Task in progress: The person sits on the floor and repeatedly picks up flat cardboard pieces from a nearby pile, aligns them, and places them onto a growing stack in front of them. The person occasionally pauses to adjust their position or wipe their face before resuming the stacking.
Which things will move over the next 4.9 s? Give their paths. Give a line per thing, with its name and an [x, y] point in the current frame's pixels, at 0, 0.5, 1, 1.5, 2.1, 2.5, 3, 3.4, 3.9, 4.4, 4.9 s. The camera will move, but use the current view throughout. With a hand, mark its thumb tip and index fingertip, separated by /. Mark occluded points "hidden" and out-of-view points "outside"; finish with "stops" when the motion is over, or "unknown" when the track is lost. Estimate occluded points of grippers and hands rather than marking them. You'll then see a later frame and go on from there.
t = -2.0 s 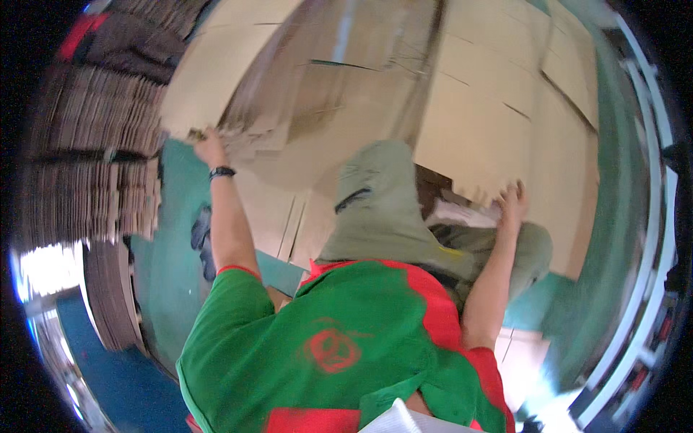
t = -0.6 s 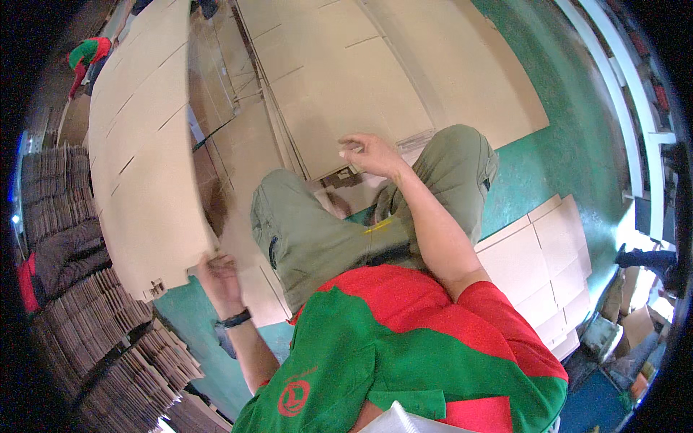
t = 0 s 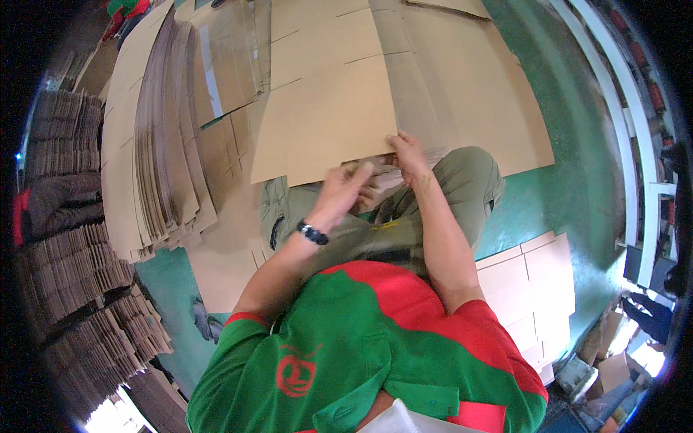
flat cardboard sheet: [325, 81] [335, 73] [357, 57] [349, 56] [349, 56] [349, 56] hidden hidden hidden hidden hidden
flat cardboard sheet: [121, 124] [121, 124] [121, 124] [121, 124] [117, 183] [136, 181] [302, 76] [343, 70] [346, 60] [359, 63] [352, 77]
left hand: [367, 169]/[373, 173] [275, 155]/[268, 158] [323, 147]/[318, 153] [244, 158]/[230, 160] [145, 238]/[147, 247] [197, 216]/[199, 216] [407, 136]/[415, 135] [332, 166]/[315, 144] [308, 163]/[290, 148] [326, 162]/[311, 147] [174, 229]/[176, 228]
right hand: [389, 136]/[382, 133] [426, 122]/[419, 122] [413, 131]/[419, 134] [419, 129]/[438, 127] [405, 135]/[421, 123] [366, 155]/[367, 137] [352, 180]/[350, 167] [404, 144]/[404, 142] [413, 132]/[411, 130] [416, 137]/[422, 137] [397, 136]/[406, 130]

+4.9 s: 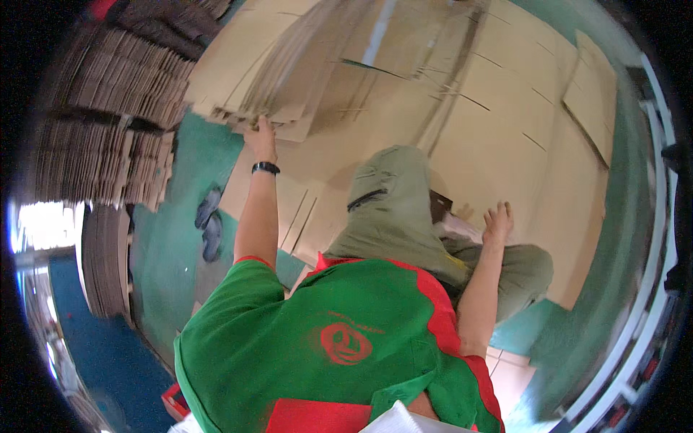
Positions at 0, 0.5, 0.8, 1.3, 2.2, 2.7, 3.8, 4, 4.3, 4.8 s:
flat cardboard sheet: [233, 49] [281, 6] outside [325, 9] [498, 119] [499, 125] [506, 129] [504, 130] [504, 122] [504, 122]
flat cardboard sheet: hidden hidden hidden hidden [312, 1] [312, 1] [312, 1] [312, 1] [312, 1] [253, 32]
left hand: [265, 117]/[265, 119] [218, 93]/[209, 104] [213, 93]/[210, 102] [241, 106]/[247, 108] [421, 158]/[410, 135] [404, 164]/[395, 146] [430, 178]/[427, 161] [429, 181]/[428, 163] [396, 141]/[390, 133] [232, 102]/[234, 110]
right hand: [499, 201]/[505, 201] [477, 203]/[485, 201] [471, 202]/[478, 199] [456, 192]/[455, 185] [520, 209]/[515, 206] [528, 218]/[522, 214] [523, 220]/[521, 231] [525, 218]/[523, 233] [524, 216]/[524, 233] [515, 212]/[522, 220]

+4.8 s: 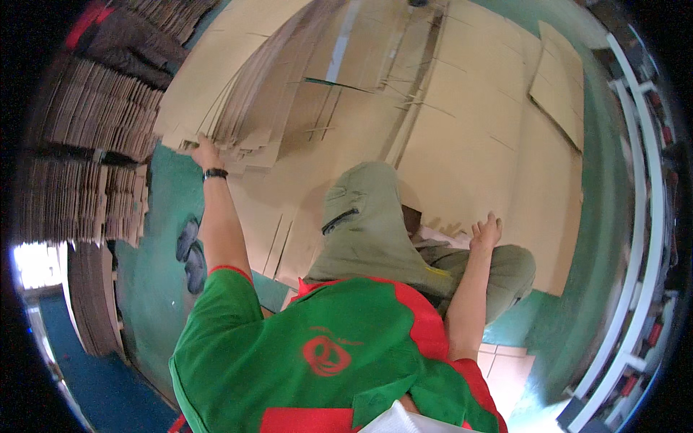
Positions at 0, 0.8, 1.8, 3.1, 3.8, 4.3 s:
flat cardboard sheet: [217, 60] [227, 53] [479, 126] [475, 132] [469, 123] [474, 114]
flat cardboard sheet: hidden hidden [257, 30] [264, 18] [219, 56] [229, 45]
left hand: [201, 132]/[203, 139] [205, 114]/[207, 121] [504, 235]/[505, 238] [210, 117]/[196, 122] [218, 116]/[196, 114] [244, 116]/[230, 107]
right hand: [490, 212]/[498, 218] [476, 208]/[484, 208] [478, 221]/[469, 210] [483, 213]/[483, 210] [491, 217]/[498, 229] [508, 211]/[522, 224]

